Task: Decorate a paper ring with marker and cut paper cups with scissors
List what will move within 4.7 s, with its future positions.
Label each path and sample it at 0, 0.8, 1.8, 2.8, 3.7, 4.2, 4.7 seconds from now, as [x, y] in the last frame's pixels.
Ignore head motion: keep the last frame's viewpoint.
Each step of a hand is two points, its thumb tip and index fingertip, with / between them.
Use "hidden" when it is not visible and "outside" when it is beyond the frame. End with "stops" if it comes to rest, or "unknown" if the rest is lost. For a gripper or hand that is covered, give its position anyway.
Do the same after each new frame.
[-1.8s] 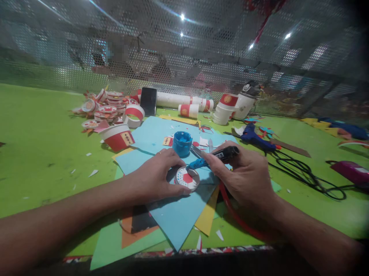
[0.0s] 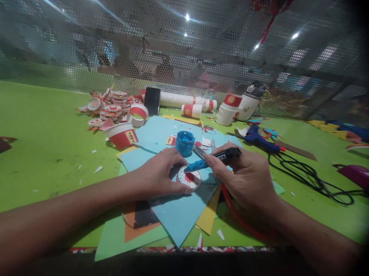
black marker with blue paint-covered tip: [212, 159] [212, 158] [221, 154] [214, 157] [219, 158] [216, 158] [215, 159]
right hand: [206, 156]/[211, 165] [205, 156]/[212, 168] [214, 146]/[223, 164] [206, 151]/[218, 165] [211, 150]/[226, 171] [207, 153]/[221, 170] [206, 153]/[216, 167]

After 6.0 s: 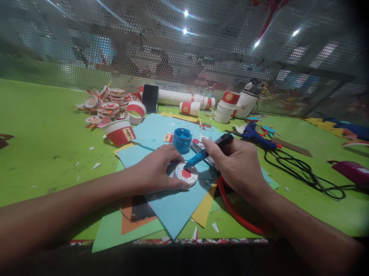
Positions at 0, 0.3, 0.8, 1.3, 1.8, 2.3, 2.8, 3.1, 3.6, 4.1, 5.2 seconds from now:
black marker with blue paint-covered tip: [208, 152] [209, 153] [234, 142] [229, 139] [226, 146] [224, 125] [194, 121] [197, 116] [207, 112] [203, 123] [203, 131]
left hand: [191, 187]/[183, 167] [190, 186]/[183, 167] [189, 188]/[183, 168] [191, 193]/[185, 164] [190, 192]/[190, 166] [188, 189]/[181, 167] [188, 185]/[188, 161] [187, 186]/[188, 164] stops
right hand: [204, 141]/[220, 161] [202, 145]/[214, 162] [234, 125]/[242, 153] [230, 123]/[234, 149] [225, 130]/[223, 141] [228, 125]/[219, 124] [186, 119]/[187, 127] [194, 112]/[193, 120] [206, 105]/[205, 116] [202, 118]/[201, 124] [203, 131]/[202, 130]

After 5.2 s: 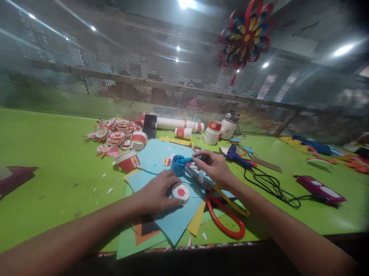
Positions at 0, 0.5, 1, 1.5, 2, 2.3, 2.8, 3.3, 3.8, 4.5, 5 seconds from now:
black marker with blue paint-covered tip: [194, 159] [196, 158] [205, 159] [213, 161] [205, 174] [198, 177] stops
right hand: [193, 160]/[193, 158] [196, 157]/[196, 157] [206, 159]/[205, 157] [218, 156]/[213, 153] [203, 172]/[204, 171] [196, 178]/[197, 177] [194, 181]/[194, 179] [193, 182]/[193, 180] [191, 179]/[194, 179] [195, 180]/[198, 182] [194, 180]/[196, 181]

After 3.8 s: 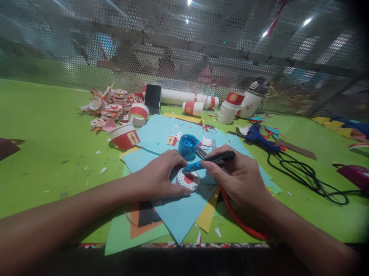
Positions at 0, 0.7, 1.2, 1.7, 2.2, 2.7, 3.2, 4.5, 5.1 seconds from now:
black marker with blue paint-covered tip: [209, 162] [214, 164] [212, 163] [211, 165] [221, 163] [215, 165] stops
right hand: [203, 163]/[208, 164] [209, 165]/[212, 167] [207, 164]/[209, 166] [205, 164]/[211, 167] [217, 159]/[222, 166] [208, 163]/[214, 169] [207, 162]/[215, 171] [211, 159]/[214, 162] [208, 160]/[210, 163]

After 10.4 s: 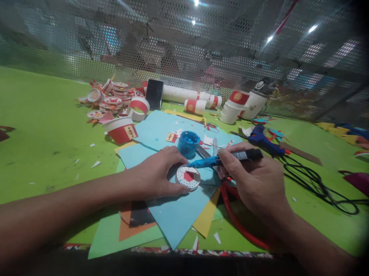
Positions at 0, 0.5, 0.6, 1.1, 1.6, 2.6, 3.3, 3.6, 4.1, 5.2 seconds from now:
black marker with blue paint-covered tip: [223, 159] [218, 162] [217, 162] [215, 158] [214, 158] [220, 160] [217, 159] [217, 159] [218, 160] [218, 163]
right hand: [219, 151]/[222, 160] [213, 157]/[215, 162] [212, 157]/[215, 164] [210, 150]/[219, 165] [209, 147]/[222, 167] [215, 152]/[219, 161] [210, 153]/[220, 168] [208, 152]/[224, 171] [210, 150]/[225, 169] [215, 156]/[216, 162]

